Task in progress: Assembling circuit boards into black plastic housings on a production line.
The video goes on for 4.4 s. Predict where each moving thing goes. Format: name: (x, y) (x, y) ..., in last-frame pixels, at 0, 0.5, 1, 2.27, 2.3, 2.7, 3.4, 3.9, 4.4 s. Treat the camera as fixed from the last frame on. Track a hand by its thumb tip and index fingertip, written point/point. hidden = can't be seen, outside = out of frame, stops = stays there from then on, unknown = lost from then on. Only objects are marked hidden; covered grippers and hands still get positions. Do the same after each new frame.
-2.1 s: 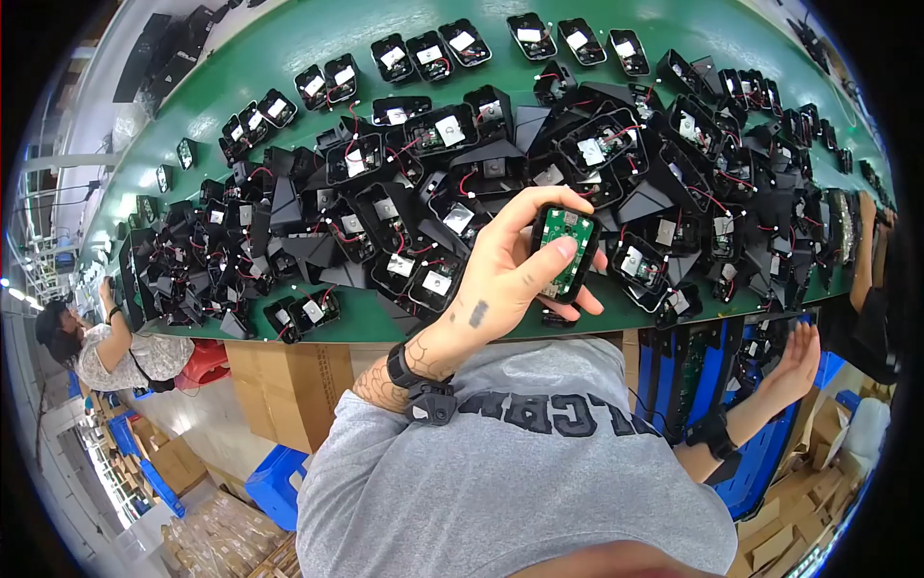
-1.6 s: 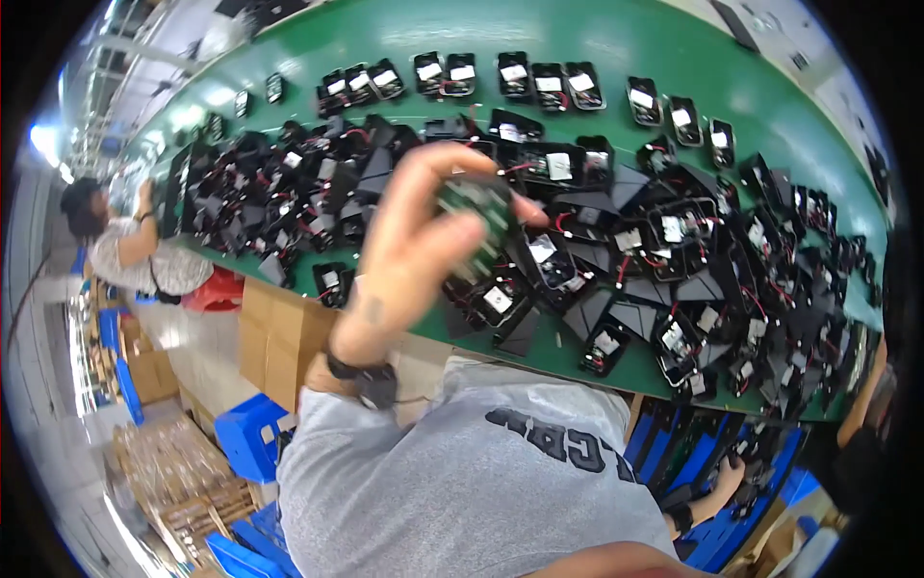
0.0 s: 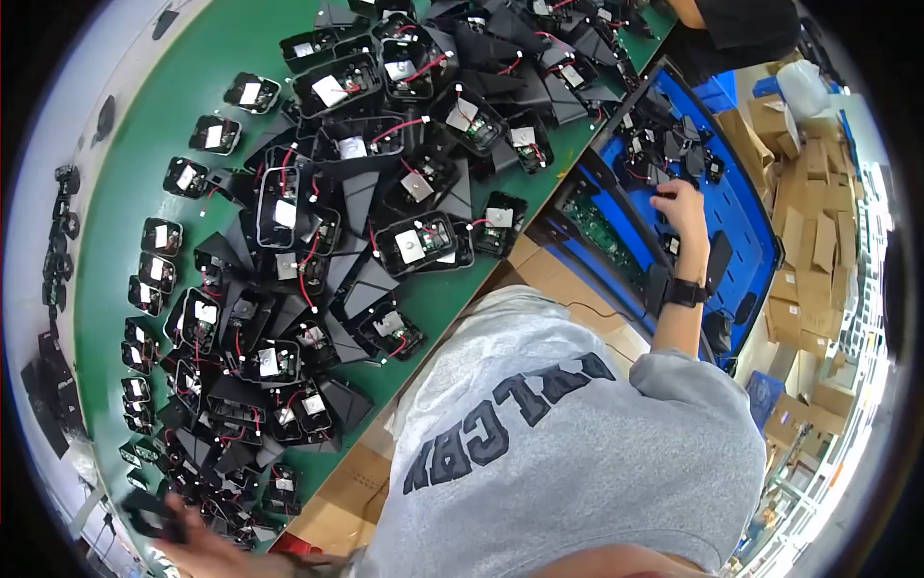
black plastic housing with red wire: (153, 516) (333, 414) (326, 387) (359, 397) (358, 399) (349, 401) (337, 403) (336, 426) (318, 430)
bunch of green circuit boards: hidden hidden hidden hidden hidden hidden (704, 273) (497, 312) (464, 313)
left hand: (153, 533)/(143, 501) (288, 441)/(289, 376) (294, 404)/(270, 341) (328, 431)/(319, 361) (330, 431)/(320, 359) (334, 435)/(315, 362) (311, 432)/(301, 357) (309, 452)/(303, 386) (291, 453)/(290, 392)
right hand: (656, 202)/(665, 192) (698, 242)/(701, 233) (698, 216)/(700, 211) (664, 262)/(668, 261) (663, 261)/(668, 262) (670, 248)/(669, 261) (701, 237)/(711, 255) (469, 275)/(482, 319) (444, 291)/(424, 319)

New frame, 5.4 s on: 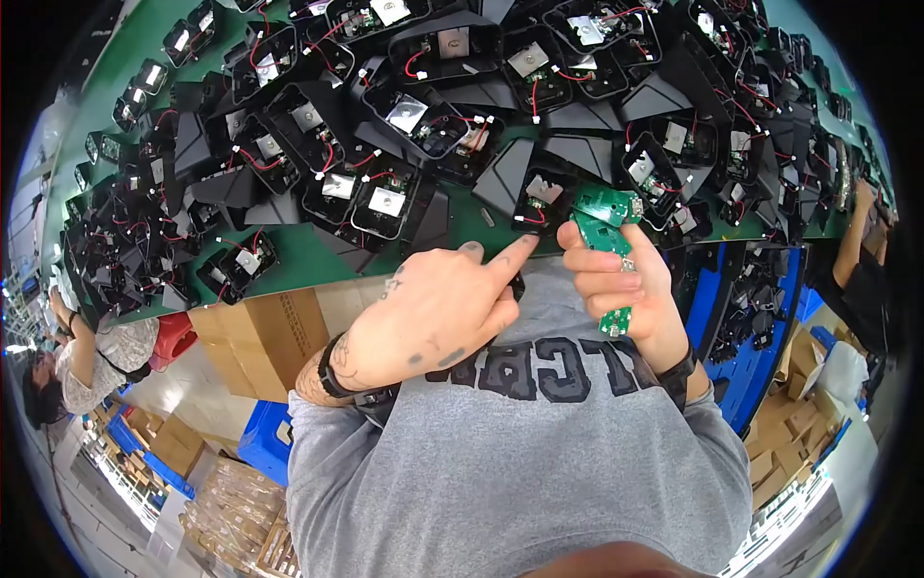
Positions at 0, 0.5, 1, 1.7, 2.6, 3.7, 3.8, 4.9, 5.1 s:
black plastic housing with red wire: (508, 289) (479, 303) (486, 324) (510, 342) (519, 325) (535, 344) (535, 345) (524, 281) (499, 253)
bunch of green circuit boards: (606, 214) (605, 210) (601, 222) (600, 195) (607, 198) (600, 201) stops
green circuit board: (616, 306) (621, 315) (610, 318) (586, 290) (597, 314) (595, 285) (594, 286) (645, 266) (593, 243)
left hand: (501, 296)/(523, 242) (477, 295)/(489, 246) (487, 312)/(505, 279) (510, 334)/(532, 309) (493, 297)/(530, 274) (528, 350)/(556, 302) (529, 349)/(556, 301) (528, 332)/(519, 217) (538, 324)/(483, 195)
right hand: (604, 211)/(563, 224) (602, 204)/(573, 229) (628, 217)/(587, 250) (623, 196)/(630, 264) (641, 198)/(639, 227) (608, 219)/(582, 276) (606, 224)/(576, 279) (658, 280)/(682, 264) (629, 262)/(646, 248)

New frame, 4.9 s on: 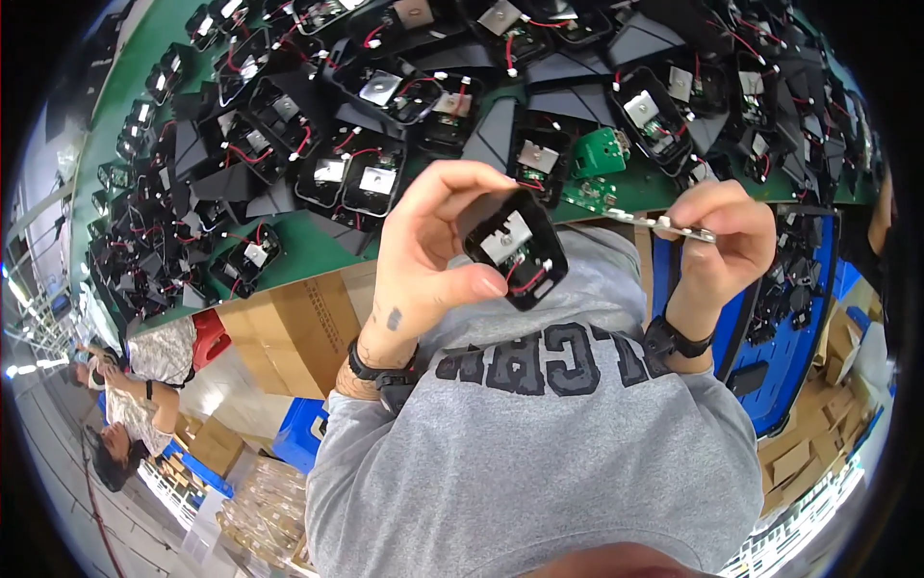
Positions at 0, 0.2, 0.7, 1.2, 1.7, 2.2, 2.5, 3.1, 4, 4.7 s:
black plastic housing with red wire: (515, 249) (486, 220) (495, 203) (469, 181) (469, 196) (492, 200) (487, 176) (512, 185) (513, 180) (512, 192)
green circuit board: (658, 225) (595, 204) (581, 204) (599, 258) (685, 151) (585, 157) (545, 180) (549, 174) (553, 149) (552, 174)
left hand: (519, 304)/(508, 182) (536, 297)/(464, 162) (559, 285)/(480, 152) (555, 247)/(453, 139) (545, 283)/(402, 148) (573, 281)/(444, 146) (567, 226)/(472, 113) (539, 194)/(529, 132) (545, 168)/(535, 135) (543, 190)/(502, 136)
right hand: (675, 241)/(700, 220) (638, 221)/(657, 205) (611, 215)/(636, 200) (633, 270)/(655, 240) (728, 173)/(720, 175) (613, 196)/(639, 178) (585, 219)/(611, 202) (580, 195)/(593, 167) (568, 167)/(580, 161) (573, 185)/(600, 152)

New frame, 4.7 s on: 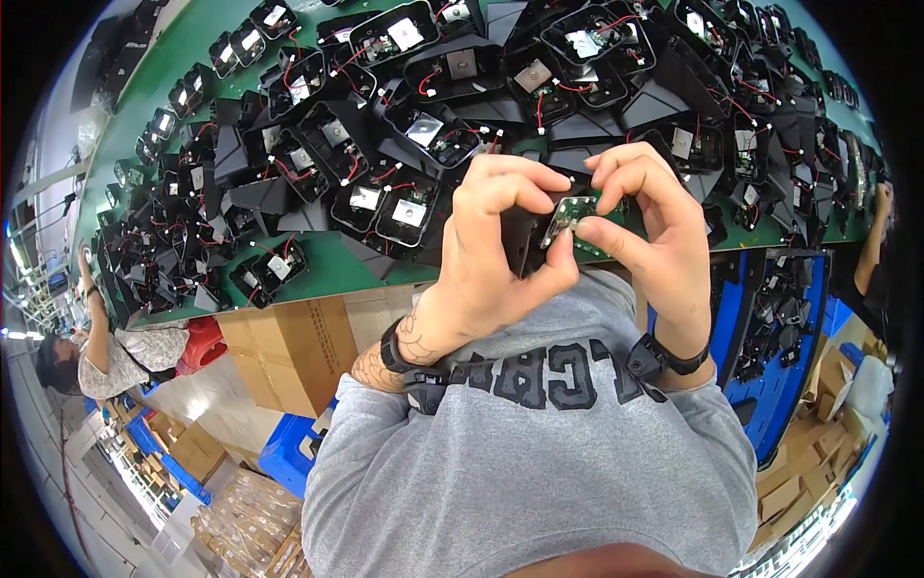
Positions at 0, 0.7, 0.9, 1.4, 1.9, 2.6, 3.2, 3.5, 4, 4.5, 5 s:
black plastic housing with red wire: (534, 234) (544, 238) (561, 228) (561, 218) (576, 220) (576, 202) hidden (84, 168) (99, 159) (104, 205) (104, 205)
green circuit board: (567, 221) (583, 255) (600, 237) (589, 225) (576, 223) (578, 195) hidden (83, 167) (99, 158) (104, 205) (104, 205)
bunch of black plastic housings: hidden hidden hidden hidden (236, 59) (236, 59) (236, 59) (236, 59) (236, 59) (236, 59) (221, 80)
left hand: (558, 234)/(533, 187) (576, 279)/(557, 176) (572, 269)/(577, 162) (561, 228)/(573, 117) (578, 258)/(563, 116) (553, 231)/(580, 155) (131, 100)/(114, 78) (125, 153)/(110, 143) (130, 158)/(121, 157) (147, 136)/(147, 150) (174, 130)/(171, 105)
right hand: (584, 232)/(609, 204) (607, 303)/(597, 247) (598, 295)/(607, 229) (567, 284)/(575, 214) (606, 242)/(615, 132) (576, 206)/(560, 138) (662, 225)/(651, 186) (717, 230)/(709, 203) (716, 210)/(706, 192) (740, 190)/(725, 172) outside

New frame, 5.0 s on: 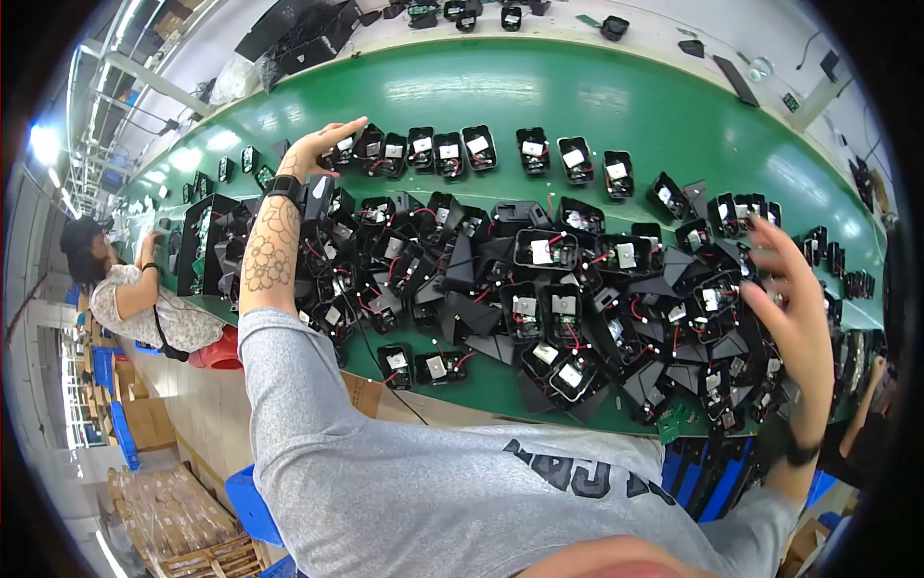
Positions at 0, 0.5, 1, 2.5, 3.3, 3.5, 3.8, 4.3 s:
bunch of black plastic housings: (426, 150) (496, 152) (522, 146) (573, 145) (541, 148) (536, 143) (535, 130) (534, 114)
left hand: (355, 158)/(357, 130) (470, 153)/(433, 114) (523, 173)/(507, 112) (576, 128)/(574, 114) (530, 188)/(503, 110) (533, 195)/(517, 107) (532, 174)/(515, 99) (543, 113)/(534, 93)
right hand: (752, 288)/(758, 225) (562, 200)/(579, 123) (548, 184)/(535, 110) (610, 170)/(584, 139) (571, 182)/(541, 97) (572, 173)/(539, 104) (569, 162)/(543, 92) (556, 146)/(546, 91)

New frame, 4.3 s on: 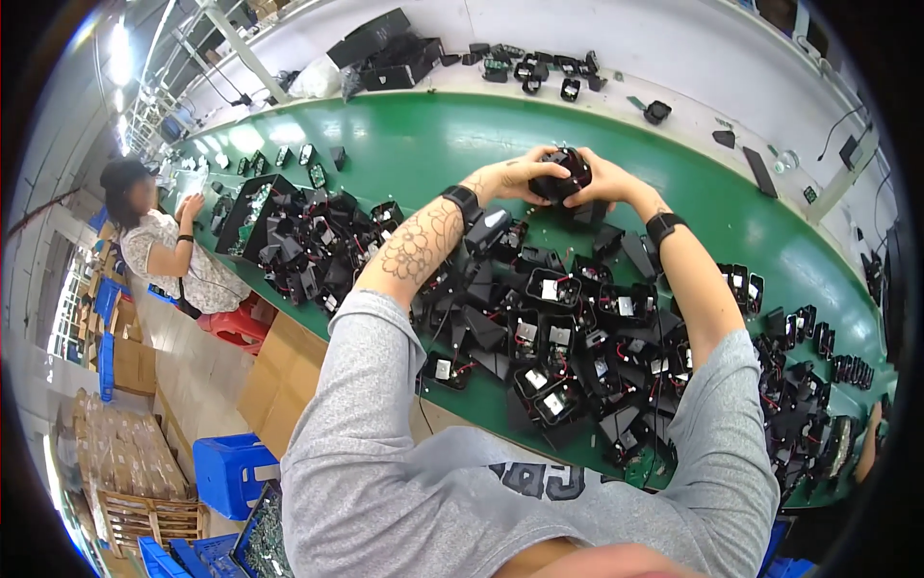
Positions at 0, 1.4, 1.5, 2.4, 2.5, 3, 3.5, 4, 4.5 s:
bunch of black plastic housings: (560, 175) (831, 390) (828, 455) (742, 532) (742, 533) (731, 538) stops
left hand: (566, 174)/(564, 157) (855, 411)/(872, 353) (842, 484)/(867, 430) (720, 550)/(756, 513) (717, 543)/(758, 511) (601, 562)/(632, 557) (597, 512)/(621, 496) (576, 489)/(601, 462) (558, 485)/(590, 461)
right hand: (573, 204)/(573, 156) (823, 415)/(867, 361) (818, 473)/(865, 438) (725, 539)/(761, 528) (731, 540)/(763, 532) outside outside outside outside

